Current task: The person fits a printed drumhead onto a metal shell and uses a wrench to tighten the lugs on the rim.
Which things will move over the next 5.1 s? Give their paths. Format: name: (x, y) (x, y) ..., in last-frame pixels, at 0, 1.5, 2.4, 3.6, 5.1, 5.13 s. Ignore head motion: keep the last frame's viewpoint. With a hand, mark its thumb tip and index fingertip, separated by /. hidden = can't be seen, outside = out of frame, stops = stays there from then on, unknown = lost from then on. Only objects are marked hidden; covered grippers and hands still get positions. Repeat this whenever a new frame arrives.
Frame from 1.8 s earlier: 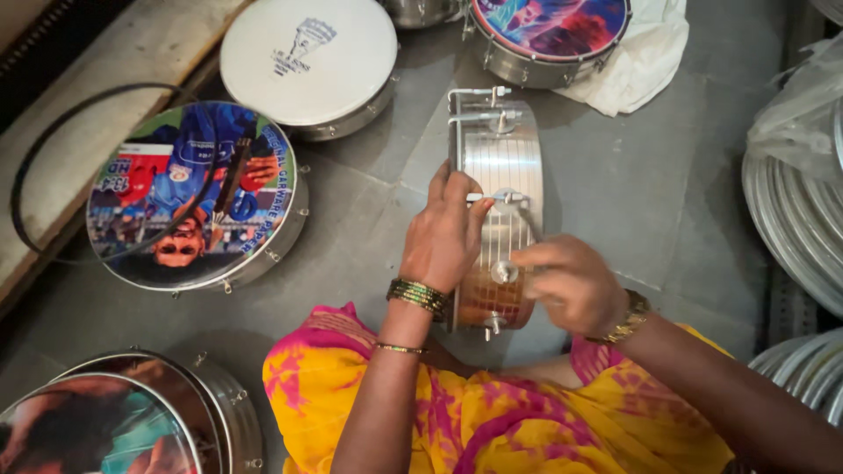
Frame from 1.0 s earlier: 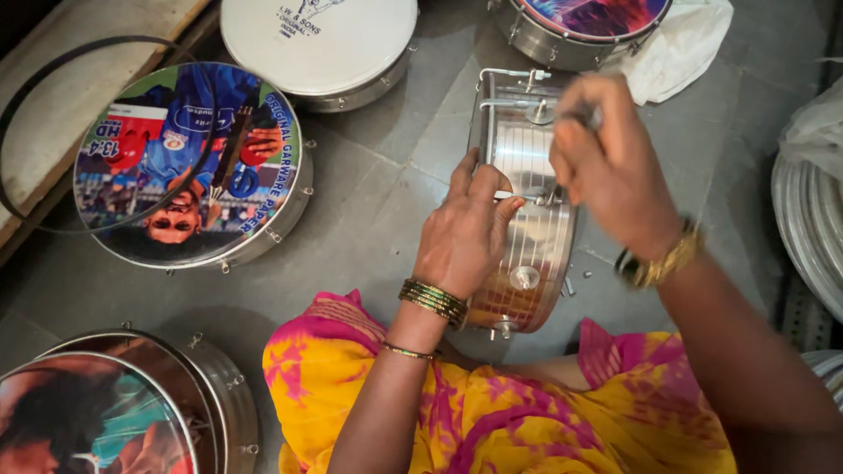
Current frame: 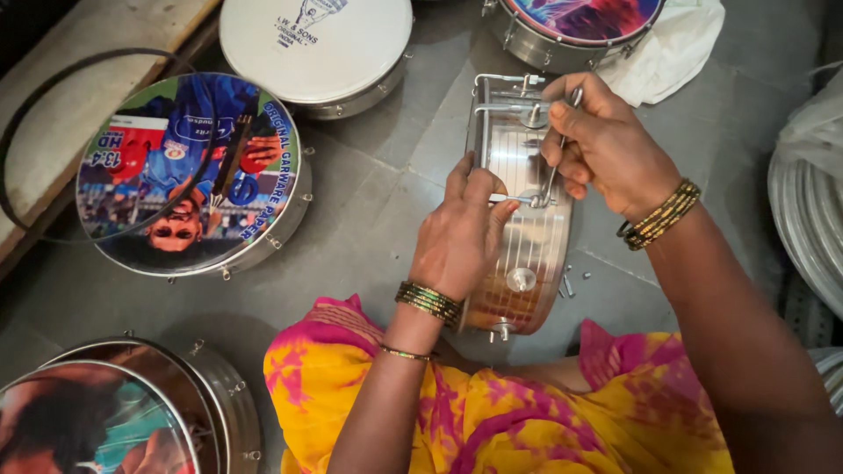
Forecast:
small steel wrench: (560, 147) (549, 218) (558, 149) (563, 162) (626, 280) (644, 261)
right hand: (556, 100)/(549, 98) (558, 223)/(565, 219) (554, 110)/(548, 101) (568, 128)/(566, 122) (598, 271)/(604, 262) (621, 257)/(623, 249)

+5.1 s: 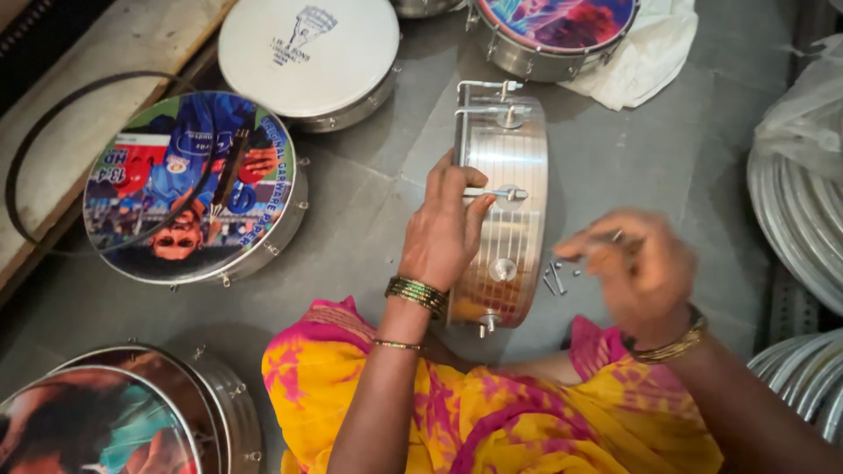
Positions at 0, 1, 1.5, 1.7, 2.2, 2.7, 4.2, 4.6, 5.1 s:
small steel wrench: (616, 242) hidden hidden (547, 214) (550, 217) stops
left hand: (489, 197)/(472, 174) (479, 197)/(462, 174) (484, 196)/(452, 176) stops
right hand: (596, 239)/(597, 232) (532, 230)/(528, 198) (525, 202)/(527, 179) (523, 207)/(530, 180) (524, 225)/(521, 173) (529, 207)/(527, 180) (527, 210)/(532, 184) (524, 210)/(531, 180) (529, 239)/(519, 205)

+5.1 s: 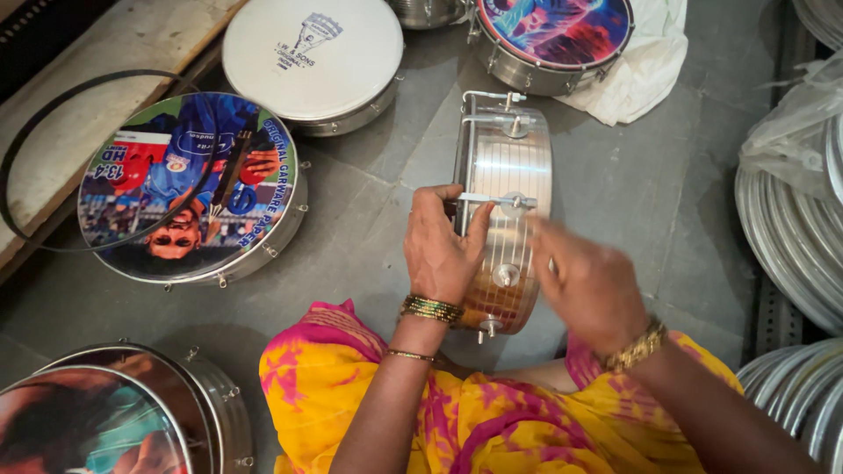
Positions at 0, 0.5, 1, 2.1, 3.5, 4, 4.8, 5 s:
small metal nut: (531, 203) (535, 203) (537, 206) (539, 208) (534, 208) (539, 209) (546, 211) (549, 211)
left hand: (490, 207)/(453, 190) (493, 208)/(456, 192) (494, 210)/(456, 193) (492, 209)/(456, 193) (490, 210)/(455, 194) (491, 210)/(456, 194) (491, 211)/(459, 193) (489, 212)/(473, 192)
right hand: (532, 248)/(522, 214) (537, 247)/(532, 211) (534, 221)/(542, 190) (531, 216)/(534, 194) (536, 217)/(536, 194) (536, 217)/(537, 198) (534, 220)/(541, 203) (534, 222)/(541, 204)

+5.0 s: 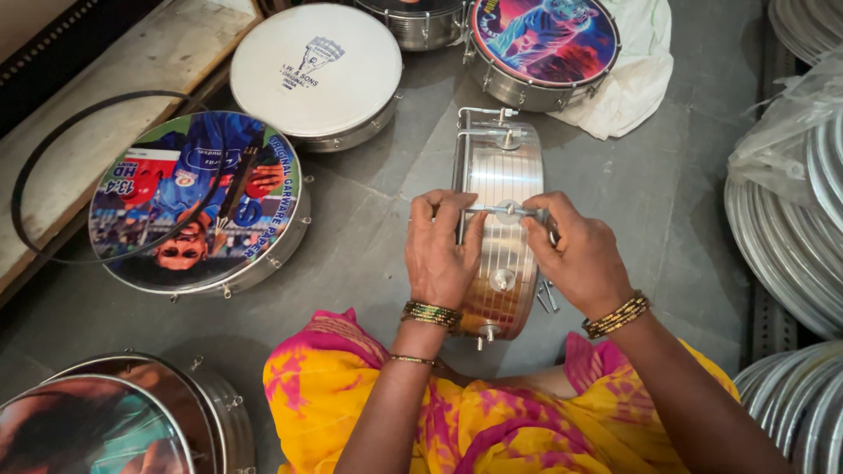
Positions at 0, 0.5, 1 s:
small steel wrench: (553, 236) (564, 235) (615, 278)
hooked metal tension rod: (482, 209) (471, 209) (446, 211)
small metal nut: (540, 215) (541, 217) (589, 230)
left hand: (482, 215)/(467, 197) (475, 213)/(467, 199) (420, 218)/(418, 210)
right hand: (526, 226)/(533, 208) (539, 227)/(546, 206) (593, 235)/(586, 229)

